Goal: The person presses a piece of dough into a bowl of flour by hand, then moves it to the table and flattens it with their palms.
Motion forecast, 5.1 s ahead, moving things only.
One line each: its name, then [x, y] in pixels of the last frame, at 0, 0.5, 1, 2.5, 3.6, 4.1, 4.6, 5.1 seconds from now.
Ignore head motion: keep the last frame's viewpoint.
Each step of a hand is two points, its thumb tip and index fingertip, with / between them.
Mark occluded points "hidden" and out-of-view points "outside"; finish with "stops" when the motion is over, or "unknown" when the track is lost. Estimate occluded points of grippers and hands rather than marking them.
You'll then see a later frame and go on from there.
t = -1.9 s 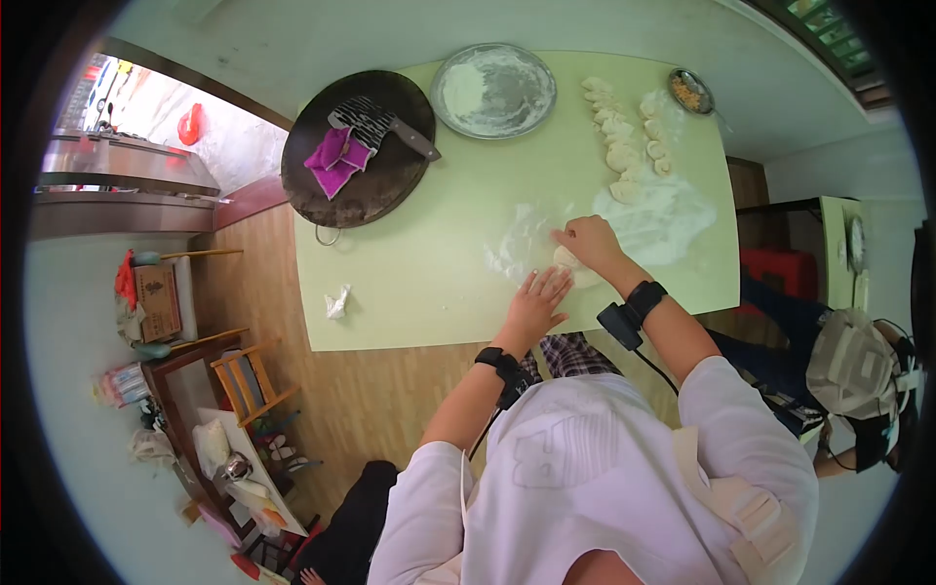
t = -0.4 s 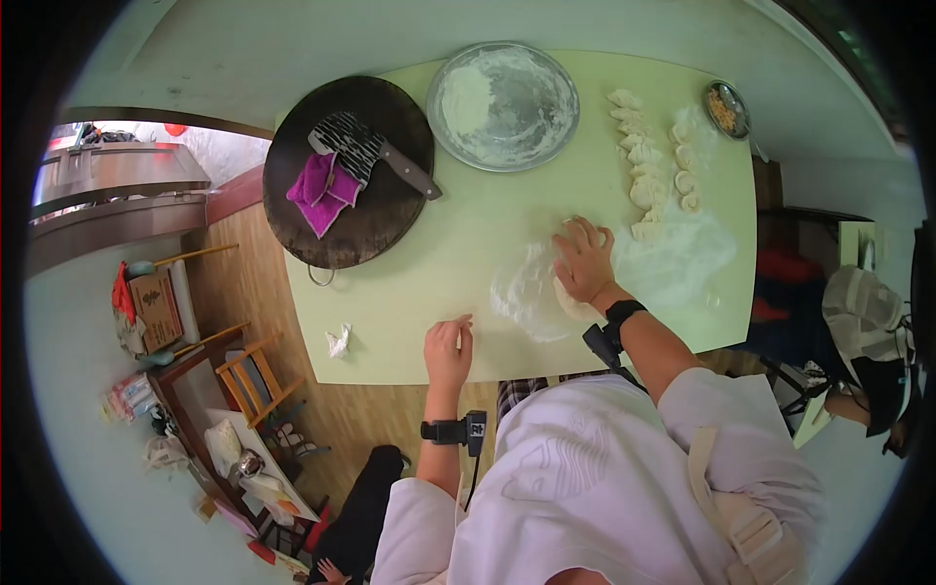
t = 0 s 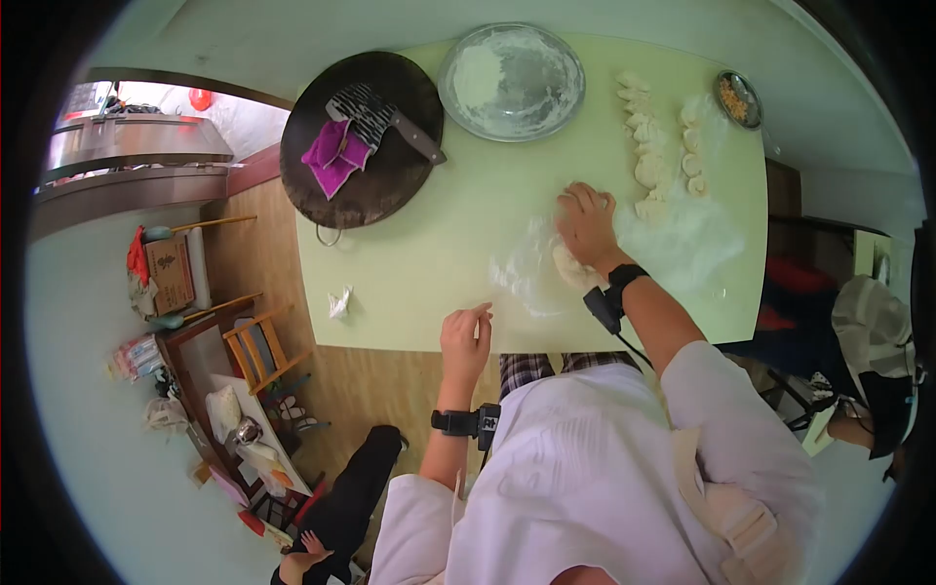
large lump of pale dough: [573, 265] [589, 267] [580, 275] [551, 268] [561, 276] [564, 257] [562, 253] [587, 268]
left hand: [484, 317]/[489, 307] [541, 301]/[533, 285] [562, 293]/[551, 272] [561, 290]/[535, 261] [564, 308]/[561, 273] [561, 297]/[567, 266] [552, 300]/[563, 274] [574, 281]/[573, 241]
right hand: [560, 222]/[559, 202] [623, 246]/[629, 251] [601, 263]/[611, 264] [552, 239]/[563, 207] [574, 250]/[572, 259] [580, 239]/[573, 251] [563, 244]/[582, 209] [597, 262]/[633, 237]

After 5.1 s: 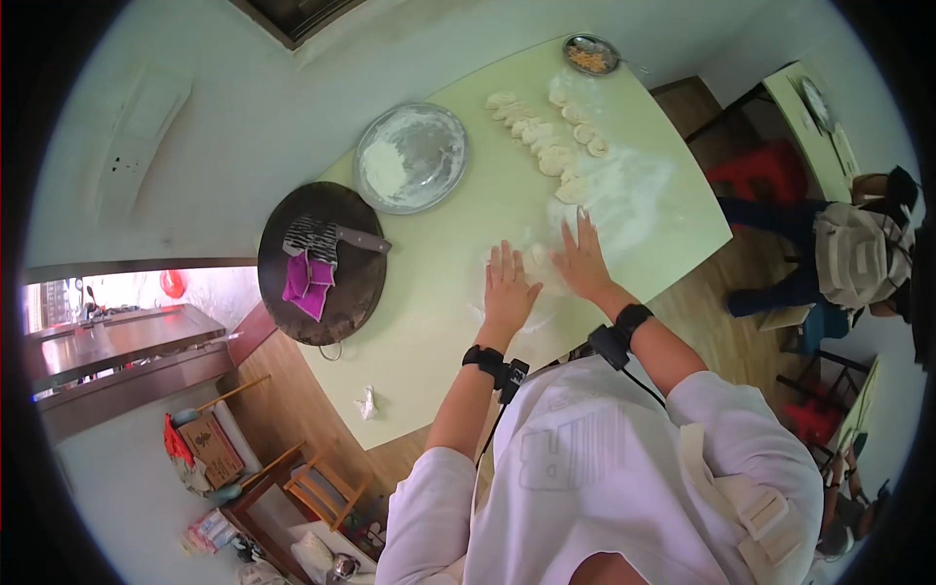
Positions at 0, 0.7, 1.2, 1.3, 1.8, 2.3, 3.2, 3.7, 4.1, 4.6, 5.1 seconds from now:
large lump of pale dough: [544, 268] [542, 276] [542, 272] [538, 272] [513, 262] [525, 269] [546, 280] [538, 271] [527, 263] [521, 275] [522, 262]
left hand: [540, 284]/[520, 253] [543, 309]/[525, 278] [546, 305]/[530, 272] [544, 311]/[530, 275] [533, 313]/[529, 283] [537, 307]/[528, 270] [555, 324]/[536, 287] [554, 320]/[536, 280] [552, 326]/[537, 286] [477, 317]/[481, 305] [507, 277]/[506, 260]
right hand: [550, 258]/[567, 220] [558, 281]/[554, 260] [538, 237]/[549, 255] [535, 234]/[542, 249] [508, 250]/[515, 230] [504, 244]/[503, 214] [558, 280]/[554, 263] [534, 250]/[552, 257] [523, 245]/[534, 236] [516, 252]/[522, 222] [517, 251]/[515, 219]

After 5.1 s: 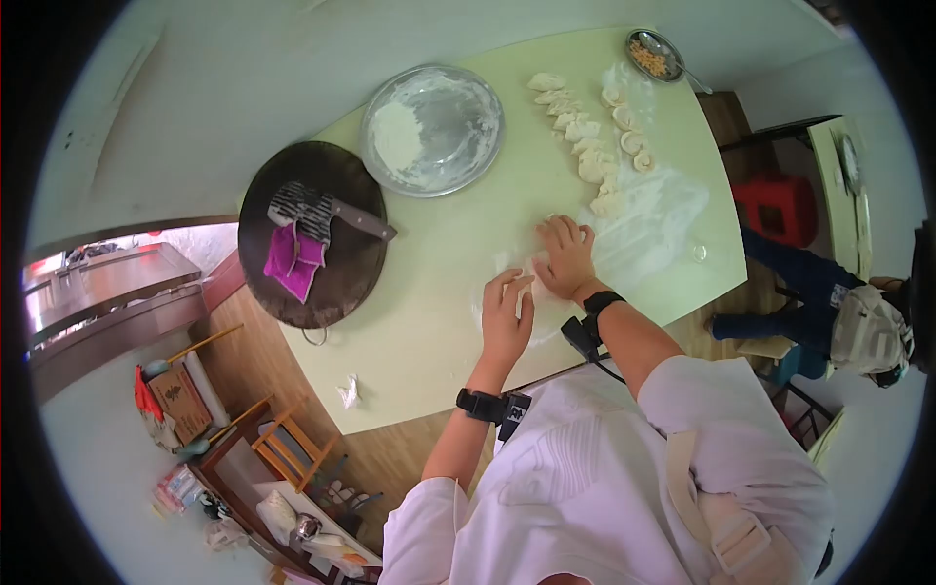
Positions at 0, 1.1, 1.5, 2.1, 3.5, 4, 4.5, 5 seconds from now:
large lump of pale dough: [541, 273] [560, 296] [553, 290] [555, 288] [544, 280] [556, 305] [546, 292] [542, 275]
left hand: [528, 296]/[530, 279] [556, 311]/[546, 283] [548, 308]/[524, 300] [547, 321]/[541, 291] [544, 324]/[536, 295] [555, 304]/[554, 292] [553, 305]/[545, 291] [555, 317]/[545, 284]
right hand: [537, 260]/[542, 225] [564, 313]/[568, 285] [568, 299]/[569, 273] [565, 256]/[567, 271] [543, 259]/[555, 229] [567, 276]/[559, 269] [567, 276]/[560, 277] [560, 285]/[567, 271]

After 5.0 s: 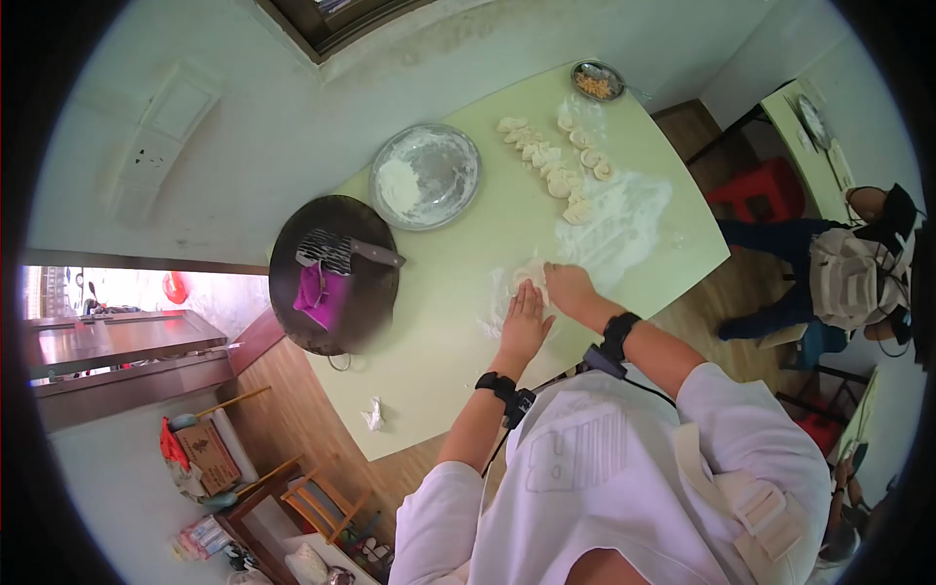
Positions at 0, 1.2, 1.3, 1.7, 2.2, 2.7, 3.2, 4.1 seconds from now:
large lump of pale dough: [532, 281] [521, 274] [521, 274] [520, 281] [538, 281] [543, 305] [548, 290] [527, 273]
left hand: [551, 317]/[536, 288] [534, 325]/[531, 300] [534, 326]/[531, 301] [532, 328]/[530, 294] [540, 331]/[532, 294] [525, 326]/[518, 297] [550, 338]/[549, 305] [532, 328]/[537, 299]
right hand: [548, 286]/[553, 274] [516, 280]/[517, 257] [519, 280]/[517, 258] [515, 271]/[512, 244] [553, 304]/[563, 271] [552, 296]/[543, 279] [548, 255]/[555, 265] [522, 268]/[522, 251]

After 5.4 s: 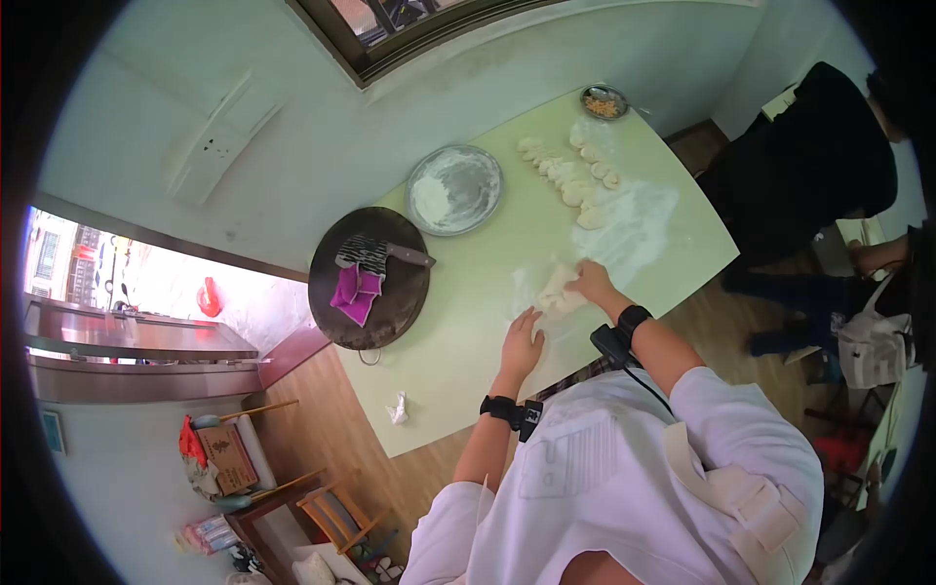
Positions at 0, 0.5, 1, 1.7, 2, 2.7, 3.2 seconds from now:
large lump of pale dough: [560, 291] [562, 294] [549, 289] [532, 282] [532, 286] [515, 346] [464, 390]
left hand: [541, 334]/[540, 312] [557, 333]/[560, 300] [554, 341]/[552, 323] [495, 321]/[498, 308] [505, 317]/[507, 305] [484, 328]/[501, 322] [432, 371]/[449, 362]
right hand: [568, 284]/[577, 259] [551, 286]/[554, 272] [531, 280]/[542, 275] [530, 277]/[531, 255] [529, 274]/[529, 257] [503, 303]/[503, 302] [517, 303]/[515, 273]

